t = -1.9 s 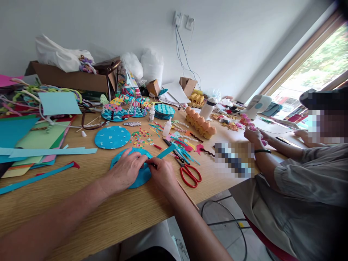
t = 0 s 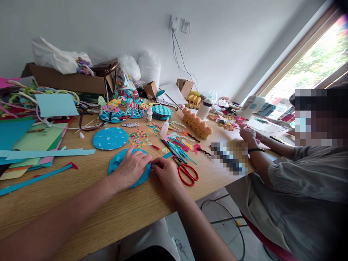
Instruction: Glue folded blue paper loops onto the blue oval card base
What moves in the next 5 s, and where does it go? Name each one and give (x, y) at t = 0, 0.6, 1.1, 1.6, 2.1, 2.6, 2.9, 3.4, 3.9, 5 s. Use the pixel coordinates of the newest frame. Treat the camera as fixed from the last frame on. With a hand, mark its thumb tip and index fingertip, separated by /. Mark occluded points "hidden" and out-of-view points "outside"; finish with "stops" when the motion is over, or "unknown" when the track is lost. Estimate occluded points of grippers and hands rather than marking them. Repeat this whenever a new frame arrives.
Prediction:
left hand: (145, 164)/(150, 164) (147, 164)/(150, 167) (148, 165)/(150, 169) (149, 166)/(150, 169) (148, 166)/(150, 170) (148, 169)/(148, 171) (148, 168)/(148, 171) (135, 177)/(140, 181) (138, 187)/(145, 186) (138, 187)/(144, 187)

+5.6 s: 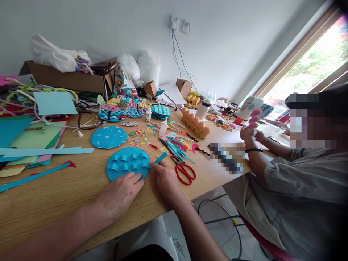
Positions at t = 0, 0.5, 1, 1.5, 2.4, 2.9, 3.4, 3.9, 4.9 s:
blue oval card base with paper loops: (128, 166) (128, 166) (128, 166) (128, 166) (128, 166) (128, 166) (128, 166) (130, 170) (133, 178)
short blue paper strip: (161, 158) (160, 165) (162, 165) (160, 165) (160, 165) (160, 165) (160, 165) (160, 165) (165, 168)
red-handled scissors: (182, 167) (182, 167) (182, 167) (180, 168) (205, 174) (168, 180) (164, 182) (161, 191) (167, 192)
left hand: (134, 186)/(143, 186) (127, 192)/(140, 191) (123, 195)/(136, 193) (121, 195)/(137, 193) (89, 176)/(94, 171) (97, 160)/(100, 151) (113, 149)/(117, 146) (122, 149)/(128, 148) (125, 155)/(126, 152)
right hand: (157, 171)/(147, 165) (164, 170)/(157, 165) (154, 173)/(148, 169) (178, 169)/(176, 171) (201, 177)/(202, 171) (162, 180)/(164, 178) (161, 183)/(158, 177) (155, 194)/(155, 188) (163, 192)/(163, 188)

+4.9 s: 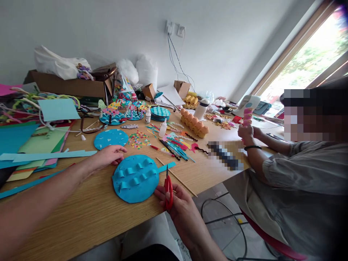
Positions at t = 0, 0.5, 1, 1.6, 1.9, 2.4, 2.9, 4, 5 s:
blue oval card base with paper loops: (135, 178) (135, 183) (133, 180) (130, 178) (129, 178) (128, 178) (129, 179) (114, 175) (117, 173)
short blue paper strip: (166, 167) (168, 164) (166, 157) (163, 150) (162, 150) (162, 150) (162, 151) (154, 169) (154, 164)
red-handled scissors: (168, 188) (170, 190) (173, 194) (164, 186) (161, 184) (160, 182) (159, 182) (189, 173) (191, 172)
left hand: (128, 156)/(128, 154) (132, 160)/(129, 162) unknown
right hand: (164, 189)/(164, 187) (167, 190)/(167, 189) (168, 188)/(171, 195) (161, 178)/(162, 184) (159, 177)/(160, 183) (158, 177)/(159, 182) (158, 177)/(159, 183) (190, 171)/(192, 176) (164, 166)/(162, 169)

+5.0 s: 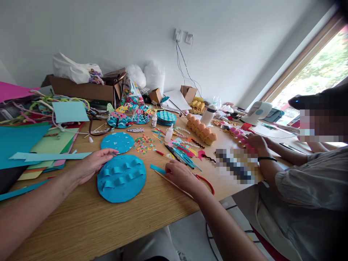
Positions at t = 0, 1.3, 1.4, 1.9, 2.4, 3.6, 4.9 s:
short blue paper strip: (159, 170) (163, 167) (163, 165) (162, 166) (166, 171) (169, 175) (169, 175)
long blue paper strip: (24, 190) (49, 183) (48, 183) (47, 184) (47, 193) (120, 197) (123, 193)
left hand: (120, 155)/(119, 154) (52, 183)/(65, 180) (53, 182)/(62, 181) (53, 182)/(52, 184) (69, 182)/(66, 179) (111, 201)/(105, 202) (106, 200)/(109, 208)
right hand: (169, 173)/(167, 176) (172, 170)/(170, 173) (172, 169)/(170, 172) (171, 170)/(167, 165) (176, 174)/(171, 176) (149, 182)/(145, 185) (147, 187)/(142, 190)

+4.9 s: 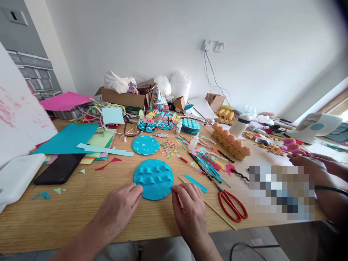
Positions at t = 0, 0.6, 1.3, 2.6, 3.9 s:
left hand: (138, 193)/(139, 201) (139, 188)/(140, 194) (141, 200)/(138, 201) (141, 191)/(139, 200) (136, 195)/(142, 201)
right hand: (175, 190)/(170, 191) (174, 190)/(168, 192) (181, 189)/(178, 191) (174, 192)/(171, 194) (177, 190)/(172, 191)

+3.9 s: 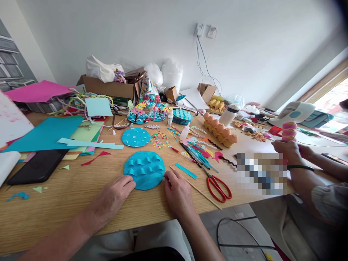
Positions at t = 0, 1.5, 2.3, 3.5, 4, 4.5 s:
long blue paper strip: (148, 180) (146, 180) (147, 181) hidden hidden (84, 173)
translucent white glue bottle: (184, 133) (184, 133) (184, 133) (184, 133) (184, 130) (162, 167)
right hand: (168, 178)/(163, 180) (162, 180)/(157, 185) (164, 179)/(160, 182) (188, 141)/(189, 137) (181, 133)/(183, 132) (158, 177)/(158, 174)

